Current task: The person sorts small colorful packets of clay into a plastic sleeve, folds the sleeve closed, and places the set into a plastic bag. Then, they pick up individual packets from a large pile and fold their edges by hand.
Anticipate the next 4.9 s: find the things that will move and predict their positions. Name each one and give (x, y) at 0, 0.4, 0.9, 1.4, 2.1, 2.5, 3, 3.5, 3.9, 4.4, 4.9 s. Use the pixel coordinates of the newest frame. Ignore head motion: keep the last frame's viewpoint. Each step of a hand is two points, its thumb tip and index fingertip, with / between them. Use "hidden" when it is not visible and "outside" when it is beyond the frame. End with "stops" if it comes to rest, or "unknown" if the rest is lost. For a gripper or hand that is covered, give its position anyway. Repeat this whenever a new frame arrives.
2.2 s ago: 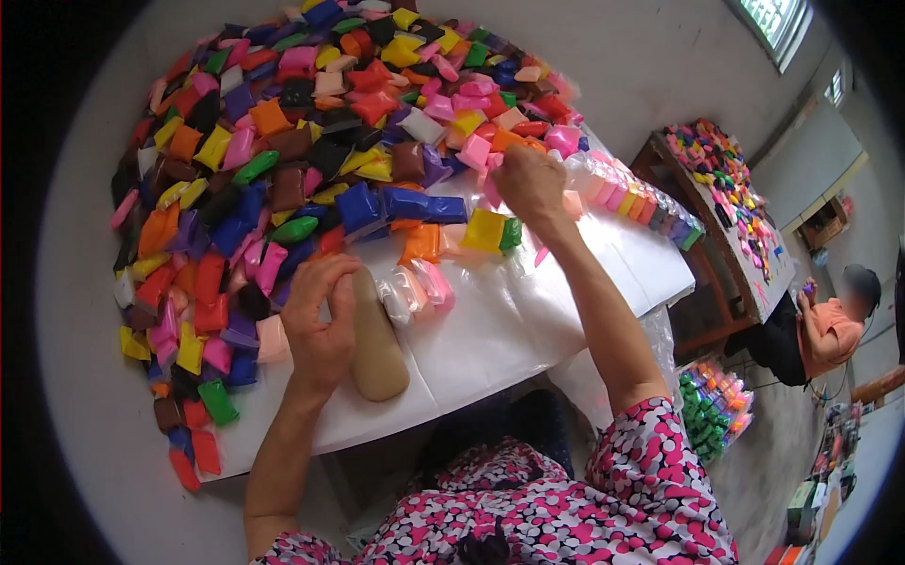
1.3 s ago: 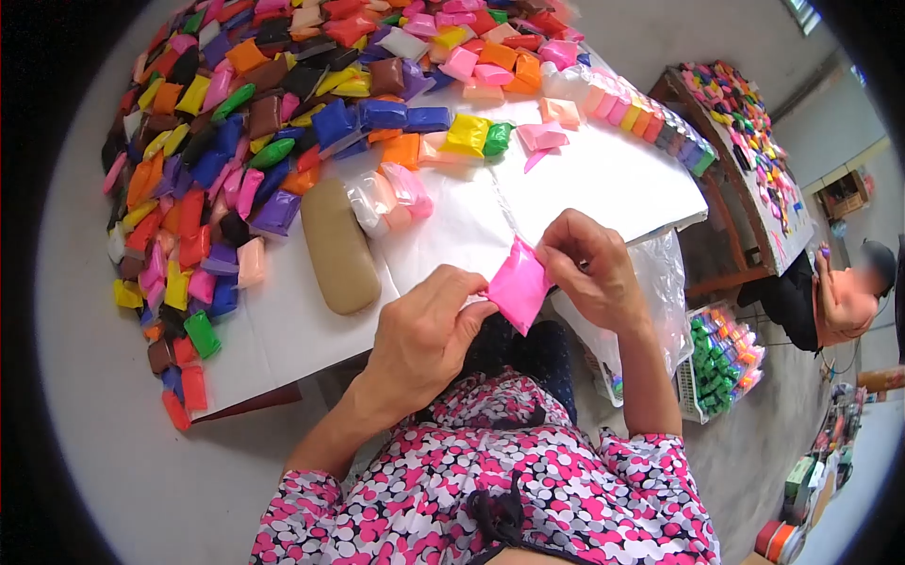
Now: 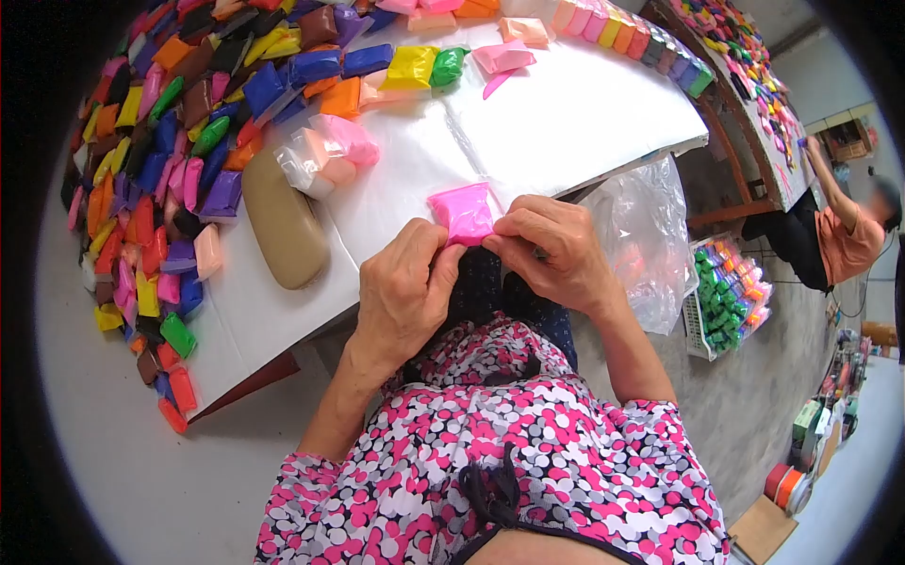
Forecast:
bright pink clay packet: (462, 213) (470, 217) (471, 220) (469, 244) (480, 264) (486, 276) (473, 249) (469, 223) (460, 202) (466, 211) (458, 185)
left hand: (455, 247)/(444, 248) (457, 247)/(446, 254) (454, 261)/(441, 267) (446, 281)/(443, 270) (445, 292)/(445, 276) (447, 291)/(452, 280) (444, 277)/(441, 265) (441, 255)/(440, 249) (444, 242)/(442, 237) (440, 253)/(443, 239) (435, 248)/(432, 233)
right hand: (491, 245)/(506, 238) (501, 248)/(518, 246) (506, 254)/(522, 261) (534, 198)/(525, 219) (516, 230)/(516, 238) (472, 224)/(482, 226) (499, 214)/(509, 227) (509, 173)/(521, 176) (489, 240)/(508, 241) (496, 249)/(508, 246) (435, 222)/(489, 169)

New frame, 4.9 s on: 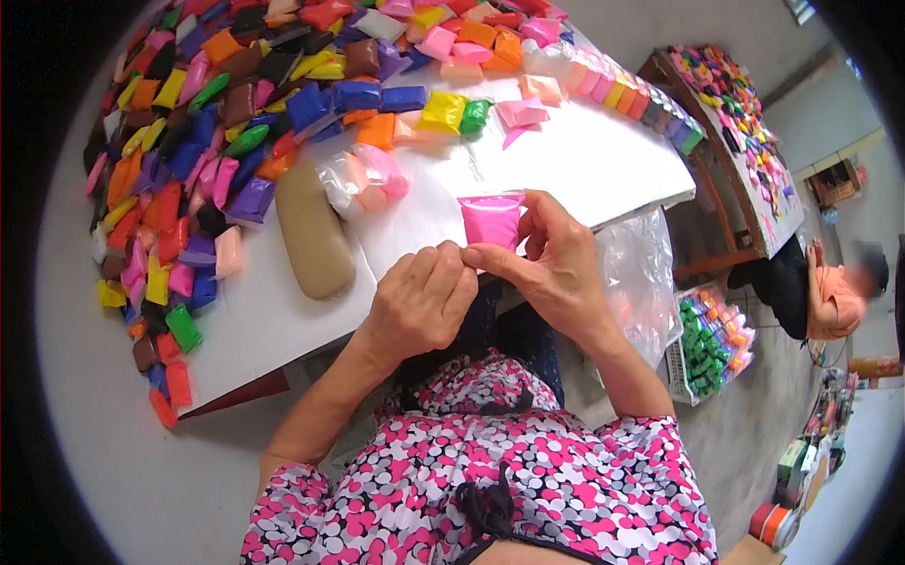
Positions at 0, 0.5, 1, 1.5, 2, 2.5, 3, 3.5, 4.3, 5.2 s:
bright pink clay packet: (491, 222) (433, 154) (408, 155) stops
yellow clay packet: (443, 113) (443, 113) (443, 113) (443, 113) (443, 113) (443, 113) (443, 113) (475, 86) (503, 243) (499, 223)
left hand: (459, 276)/(460, 262) (377, 239)/(364, 199) (346, 191)/(334, 119) (377, 192)/(372, 137) (380, 203)/(364, 126) (335, 168)/(339, 127) (274, 151)/(301, 148) (272, 153)/(291, 144) (464, 258)/(455, 238) (475, 246)/(466, 238)
right hand: (467, 252)/(511, 213) (438, 171)/(438, 117) (431, 172)/(405, 131) (430, 174)/(405, 129) (425, 181)/(409, 134) (427, 185)/(411, 131) (473, 126)/(468, 93) (458, 92)/(466, 70) (529, 185)/(501, 231) (518, 267)/(543, 262)

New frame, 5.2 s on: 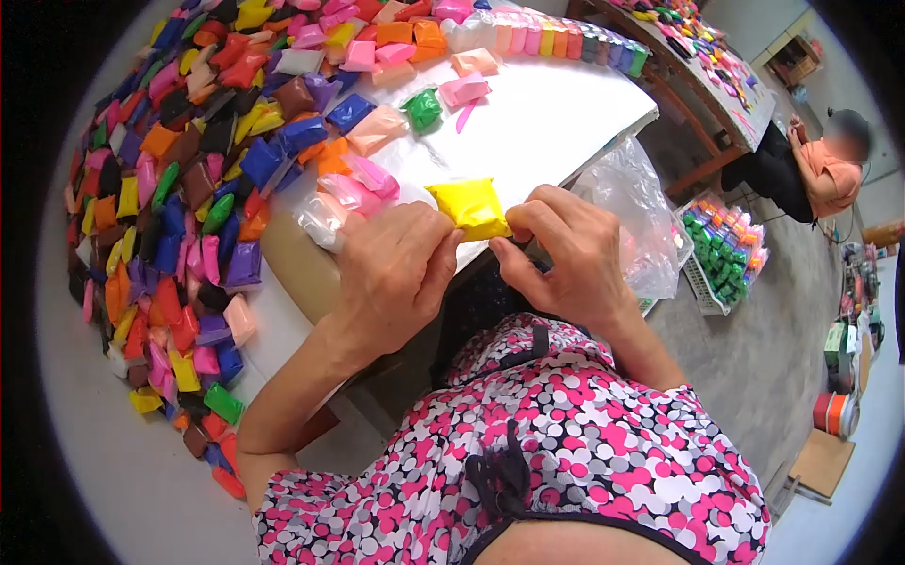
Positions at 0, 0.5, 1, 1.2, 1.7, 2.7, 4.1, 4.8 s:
yellow clay packet: (470, 208) (472, 217) (482, 206) (484, 202) (470, 203) (467, 184) (386, 157) (391, 159)
left hand: (452, 239)/(441, 235) (452, 247)/(441, 242) (456, 242)/(439, 243) (452, 237)/(438, 233) (443, 245)/(428, 252) (431, 223)/(427, 208) (344, 149)/(356, 145) (339, 140)/(363, 138)
right hand: (499, 244)/(520, 232) (498, 243)/(520, 244) (510, 236)/(533, 241) (503, 237)/(524, 241) (496, 239)/(517, 241) (511, 202)/(462, 170) (403, 180)/(370, 137) (406, 184)/(381, 143)

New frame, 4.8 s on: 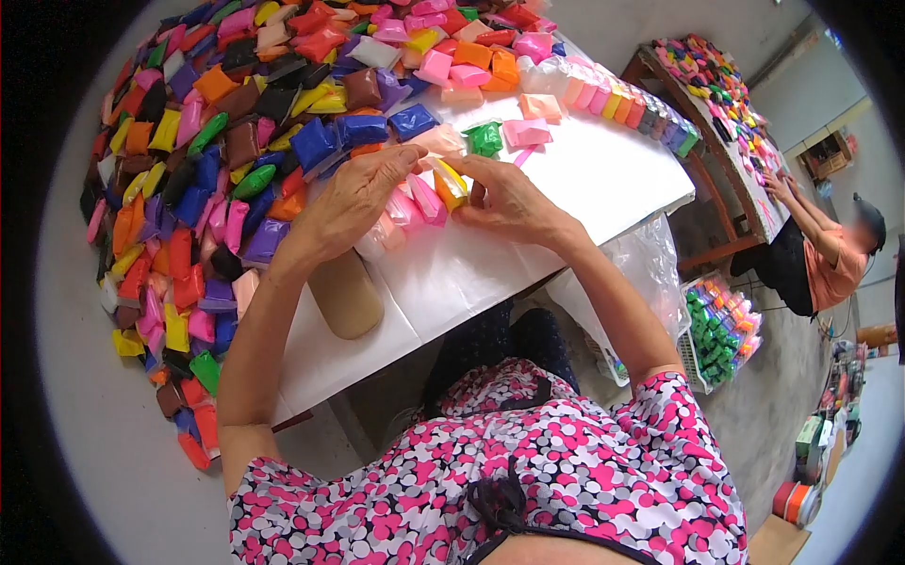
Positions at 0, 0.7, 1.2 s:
left hand: (412, 153)/(428, 156) (412, 159)/(428, 155) (435, 184)/(451, 165)

